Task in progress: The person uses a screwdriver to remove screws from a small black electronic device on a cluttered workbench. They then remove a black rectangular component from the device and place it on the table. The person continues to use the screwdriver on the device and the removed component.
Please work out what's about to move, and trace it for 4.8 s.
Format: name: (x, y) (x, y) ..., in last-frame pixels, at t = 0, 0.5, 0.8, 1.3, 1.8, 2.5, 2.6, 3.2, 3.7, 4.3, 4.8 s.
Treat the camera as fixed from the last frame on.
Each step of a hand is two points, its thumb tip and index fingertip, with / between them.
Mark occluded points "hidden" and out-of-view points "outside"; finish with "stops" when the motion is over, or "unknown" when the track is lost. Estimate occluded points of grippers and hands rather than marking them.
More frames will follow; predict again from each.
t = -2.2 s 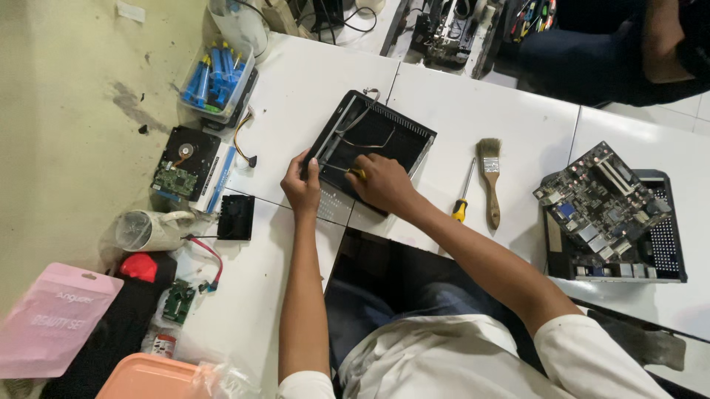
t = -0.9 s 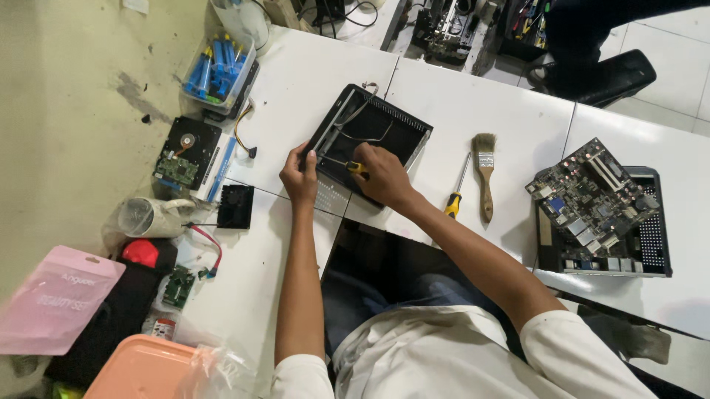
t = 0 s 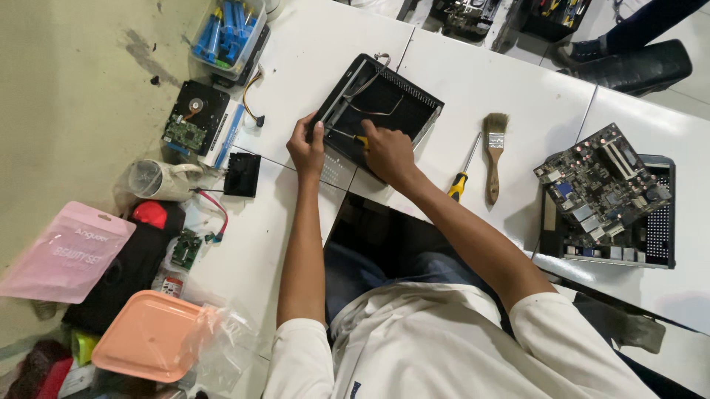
right hand: (367, 150)/(364, 127) (366, 148)/(364, 120) (358, 140)/(363, 126) (361, 140)/(362, 129) (357, 145)/(362, 137) (323, 128)/(326, 126) (320, 125)/(323, 125) (326, 127)/(328, 124) stops

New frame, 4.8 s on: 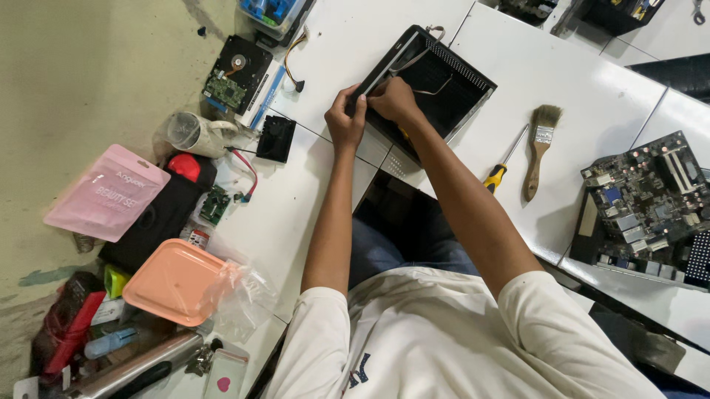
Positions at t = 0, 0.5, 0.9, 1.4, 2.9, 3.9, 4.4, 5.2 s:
yellow and black screwdriver: (403, 131) (403, 131) (403, 131) (403, 131) (469, 57) (441, 71) (443, 70) (447, 77)
left hand: (361, 94)/(360, 83) (360, 92)/(360, 83) (359, 95)/(358, 84) (362, 98)/(360, 84) (396, 52)/(386, 53) (410, 58)/(405, 42) stops
right hand: (366, 101)/(368, 99) (365, 101)/(367, 99) (379, 99)/(381, 96) (352, 54)/(358, 48) (457, 63)/(465, 73) (438, 79)/(441, 71) stops

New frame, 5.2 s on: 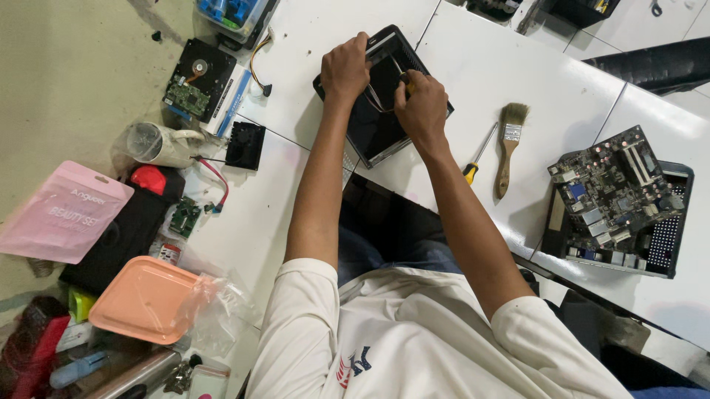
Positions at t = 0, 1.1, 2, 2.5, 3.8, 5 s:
left hand: (368, 63)/(363, 49) (372, 60)/(366, 47) (372, 58)/(364, 50) (371, 59)/(363, 50) (382, 53)/(371, 46) (383, 51)/(372, 43)
right hand: (402, 84)/(402, 76) (403, 82)/(408, 92) (400, 87)/(405, 76) (412, 82)/(413, 80) stops

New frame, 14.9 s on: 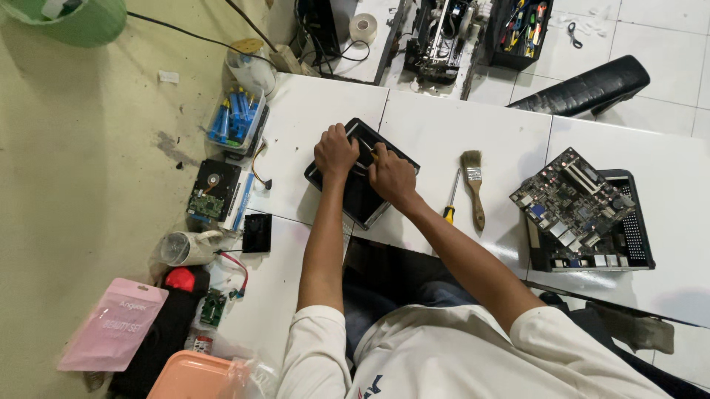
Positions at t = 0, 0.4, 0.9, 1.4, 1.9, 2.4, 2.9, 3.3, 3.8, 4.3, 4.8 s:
left hand: (353, 141)/(344, 136) (353, 139)/(344, 135) (352, 137)/(342, 133) (352, 139)/(342, 133) (352, 134)/(342, 130) (351, 137)/(340, 131) (351, 137)/(341, 132) (352, 137)/(341, 132) (352, 137)/(342, 133) (314, 119)/(313, 108) (300, 119)/(307, 110)

